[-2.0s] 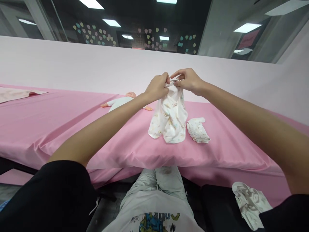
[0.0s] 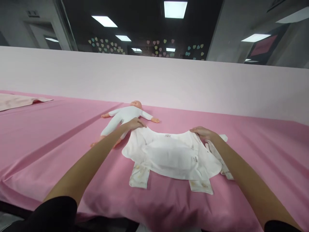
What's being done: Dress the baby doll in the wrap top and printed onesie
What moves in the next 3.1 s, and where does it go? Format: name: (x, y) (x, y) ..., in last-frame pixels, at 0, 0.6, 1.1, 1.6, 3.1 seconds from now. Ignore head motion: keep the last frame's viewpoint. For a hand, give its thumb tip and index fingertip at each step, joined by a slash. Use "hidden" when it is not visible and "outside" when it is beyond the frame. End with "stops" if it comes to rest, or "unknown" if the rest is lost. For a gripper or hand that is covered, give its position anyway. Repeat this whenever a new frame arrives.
white baby wrap top: (170, 155) (164, 132) (172, 130) stops
baby doll: (125, 116) (125, 116) (126, 117) (144, 118) (171, 134)
left hand: (144, 126)/(146, 125) (141, 117)/(144, 117) (122, 117)/(119, 121) (140, 119)/(137, 119) (135, 111)/(132, 108)
right hand: (189, 131)/(191, 133) (181, 120)/(180, 119) unknown

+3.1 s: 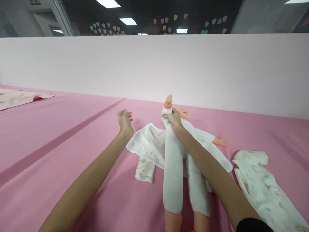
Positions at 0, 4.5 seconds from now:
baby doll: (181, 147) (165, 154)
left hand: (132, 115)/(129, 111) (173, 130)/(175, 117)
right hand: (161, 115)/(165, 112) (170, 125)/(172, 128)

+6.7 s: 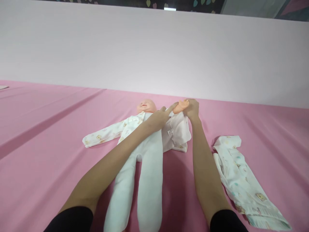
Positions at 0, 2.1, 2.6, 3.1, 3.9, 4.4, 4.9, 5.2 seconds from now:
white baby wrap top: (171, 132) (168, 122) (166, 126) (164, 125) (142, 133) (142, 131) (140, 132) (137, 129)
right hand: (182, 105)/(182, 105) (166, 105)/(157, 97) (164, 114)/(156, 118) (173, 114)/(170, 115) (156, 125)/(156, 124) (154, 127)/(158, 125) (144, 122)/(150, 123) (145, 118)/(152, 122)

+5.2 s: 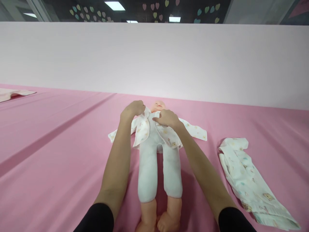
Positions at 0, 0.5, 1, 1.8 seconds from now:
white baby wrap top: (146, 129) (137, 128) (130, 130) (130, 133)
baby doll: (158, 139) (158, 139) (161, 143) (161, 154)
left hand: (143, 109)/(143, 112) (140, 101)/(139, 98) (155, 127)/(153, 123) (145, 137)/(144, 132)
right hand: (154, 119)/(161, 123) (168, 117)/(168, 116) (182, 134)/(180, 132) (170, 154)/(178, 142)

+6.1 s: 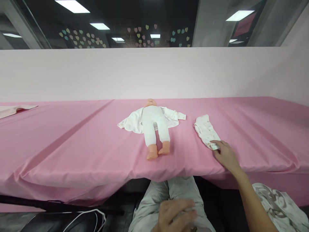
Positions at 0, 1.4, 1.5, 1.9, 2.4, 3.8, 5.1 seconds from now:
printed baby onesie pants: (207, 132) (184, 55) (184, 75) (174, 134) (175, 136) (173, 135) (172, 135)
right hand: (215, 148)/(210, 141) outside/(190, 17) (212, 11)/(202, 16) (171, 125)/(165, 118) (172, 126)/(171, 126) (171, 136)/(171, 133) (168, 133)/(165, 127)

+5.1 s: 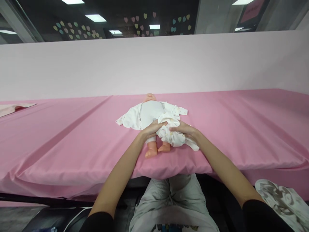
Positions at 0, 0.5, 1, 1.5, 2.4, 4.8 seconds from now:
printed baby onesie pants: (173, 131) (172, 130) (173, 130) (171, 129) (176, 123) (159, 121)
left hand: (170, 124)/(171, 121) (168, 122)/(170, 116) (171, 124)/(173, 121) (167, 119)/(170, 118) (159, 118)/(161, 111) unknown
right hand: (168, 129)/(165, 123) (171, 120)/(169, 115) (175, 121)/(171, 112) (173, 130)/(167, 117) (180, 120)/(175, 114) (149, 103)/(148, 96)

